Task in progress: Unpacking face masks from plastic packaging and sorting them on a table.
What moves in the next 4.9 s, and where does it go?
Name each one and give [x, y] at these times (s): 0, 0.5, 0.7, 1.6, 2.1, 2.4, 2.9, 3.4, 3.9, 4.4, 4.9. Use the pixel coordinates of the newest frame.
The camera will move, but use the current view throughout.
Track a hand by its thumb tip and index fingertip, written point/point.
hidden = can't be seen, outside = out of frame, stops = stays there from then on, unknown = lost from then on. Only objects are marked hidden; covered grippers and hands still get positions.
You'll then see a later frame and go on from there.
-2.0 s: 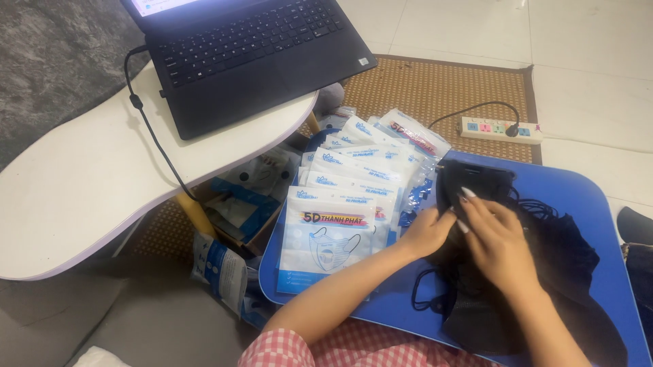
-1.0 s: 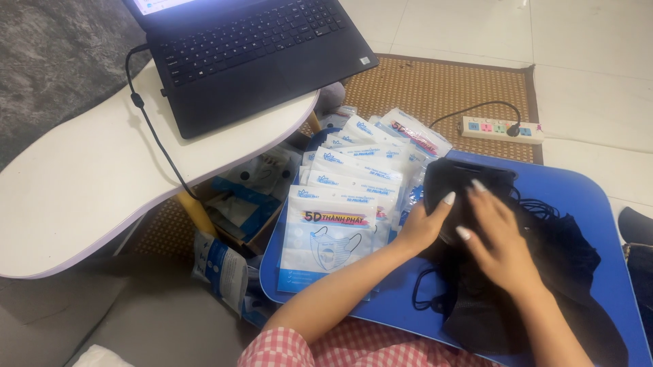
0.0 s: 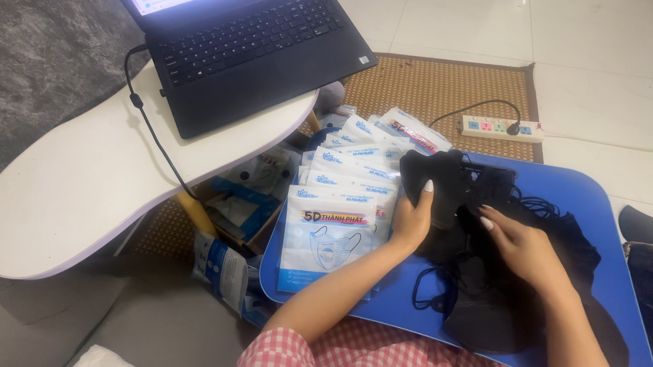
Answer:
stack of black face masks: [436, 189] [436, 189] [437, 188] [437, 189] [438, 189] [439, 189] [444, 192] [453, 198] [474, 206] [471, 224] [453, 180]
black face mask: [482, 232] [481, 232] [486, 226] [483, 232] [483, 228] [485, 227] [537, 192] hidden hidden hidden hidden
left hand: [428, 183]/[433, 188] [429, 183]/[434, 194] [429, 183]/[433, 196] [431, 183]/[431, 207] [431, 183]/[432, 209] [432, 183]/[432, 209] [440, 187]/[429, 216] [465, 198]/[467, 203] [455, 201]/[457, 227] [453, 200]/[471, 198] [426, 177]/[432, 188]
right hand: [487, 225]/[482, 211] [487, 228]/[484, 211] [497, 215]/[492, 212] [476, 226]/[485, 205] [489, 225]/[492, 192] [493, 235]/[477, 208] [548, 208]/[551, 185] [454, 233]/[454, 199] [479, 224]/[472, 259] [449, 248]/[442, 266] [474, 225]/[481, 201]

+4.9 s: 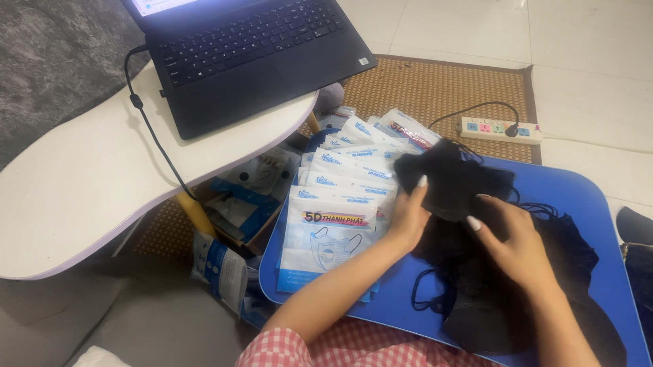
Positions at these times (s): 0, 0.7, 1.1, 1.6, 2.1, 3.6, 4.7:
stack of black face masks: [452, 181] [446, 185] [446, 186] [448, 187] [453, 196] [444, 189] [442, 191]
black face mask: hidden [489, 230] [489, 230] [493, 222] [529, 190] hidden hidden
left hand: [425, 178]/[431, 189] [428, 180]/[428, 199] [428, 180]/[428, 200] [429, 181]/[437, 190] [442, 188]/[429, 216] [427, 182]/[437, 193] [429, 182]/[436, 203]
right hand: [472, 226]/[479, 203] [486, 225]/[481, 211] [479, 238]/[479, 210] [509, 217]/[510, 200] [538, 210]/[544, 184] [480, 236]/[480, 212] [501, 218]/[495, 210]

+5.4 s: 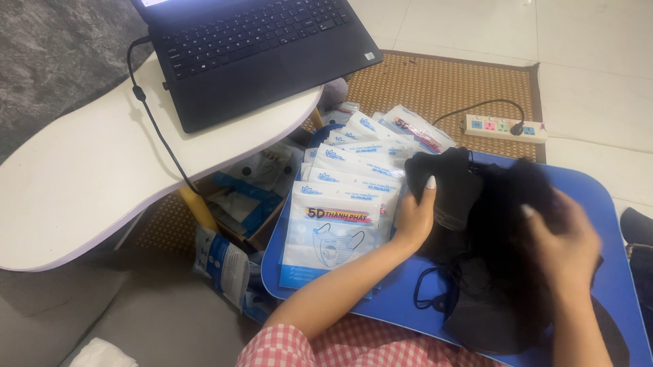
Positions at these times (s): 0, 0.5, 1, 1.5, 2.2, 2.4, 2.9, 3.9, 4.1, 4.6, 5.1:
stack of black face masks: [445, 188] [458, 197] [465, 196] [453, 184] [459, 203] [460, 202] [458, 199] [446, 189] [446, 190] [441, 187] [449, 197]
black face mask: [515, 204] [493, 202] hidden hidden hidden hidden hidden hidden hidden hidden hidden
black face mask: hidden hidden hidden [481, 243] [516, 199] hidden hidden hidden hidden hidden hidden
black face mask: hidden hidden hidden hidden hidden hidden hidden [471, 248] [471, 248] [475, 244] [554, 201]
left hand: [430, 179]/[433, 195] [449, 193]/[442, 219] [452, 194]/[460, 195] [426, 180]/[433, 174] [451, 192]/[434, 220] [449, 195]/[454, 215] [447, 191]/[444, 213] [430, 182]/[435, 184] [430, 182]/[433, 179] [425, 179]/[431, 190] [439, 184]/[434, 212]
right hand: [531, 212]/[550, 193] [520, 217]/[512, 200] [461, 236]/[472, 197] [479, 233]/[472, 207] [525, 218]/[525, 193] [487, 231]/[465, 204] [470, 238]/[478, 192] [451, 244]/[451, 206] [441, 253]/[443, 212] [485, 221]/[480, 206] [571, 222]/[571, 198]

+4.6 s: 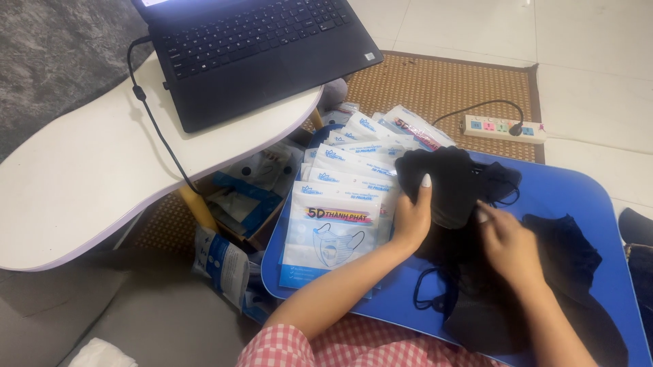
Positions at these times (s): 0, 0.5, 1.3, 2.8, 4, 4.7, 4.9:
stack of black face masks: [441, 186] [449, 196] [456, 201] [439, 184] stops
black face mask: [474, 243] [553, 199] hidden hidden hidden hidden hidden
black face mask: hidden hidden hidden [454, 251] [454, 248] [462, 250] [488, 245]
left hand: [425, 178]/[432, 189] [439, 183]/[434, 211] [453, 189]/[461, 193] [431, 171]/[424, 171] [433, 170]/[426, 174] [428, 173]/[424, 172] [422, 174]/[423, 172]
right hand: [484, 220]/[480, 205] [570, 220]/[571, 196] [473, 240]/[468, 207] [426, 263]/[431, 229] [421, 253]/[438, 225] [471, 234]/[462, 234] [517, 233]/[510, 223]

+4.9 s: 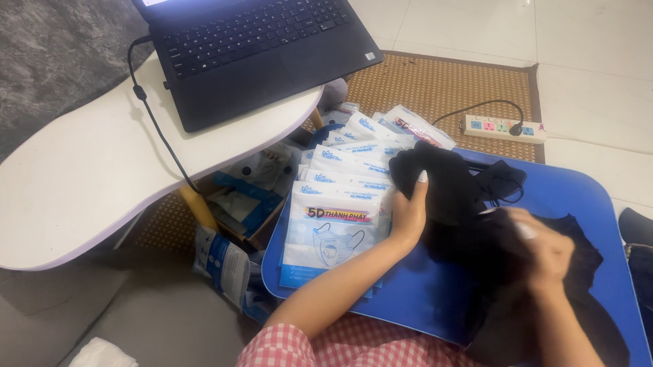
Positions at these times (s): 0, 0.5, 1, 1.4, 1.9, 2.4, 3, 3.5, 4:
stack of black face masks: [436, 183] [445, 191] [474, 214] [461, 185] [467, 183] [475, 211] [475, 221] [477, 215] [485, 203]
black face mask: [488, 245] [505, 226] hidden hidden hidden hidden hidden hidden hidden
left hand: [422, 173]/[423, 171] [446, 185]/[437, 214] [468, 202]/[454, 224] [445, 182]/[440, 183] [447, 181]/[450, 180] [454, 195]/[461, 189] [450, 192]/[454, 200] [448, 182]/[460, 195] [467, 193]/[455, 212]
right hand: [516, 232]/[510, 222] [517, 212]/[519, 183] [511, 209]/[513, 195] [520, 203]/[512, 197] [491, 214]/[478, 218] [467, 234]/[447, 235] [463, 248]/[448, 239] [456, 247]/[446, 247] [483, 214]/[491, 213]

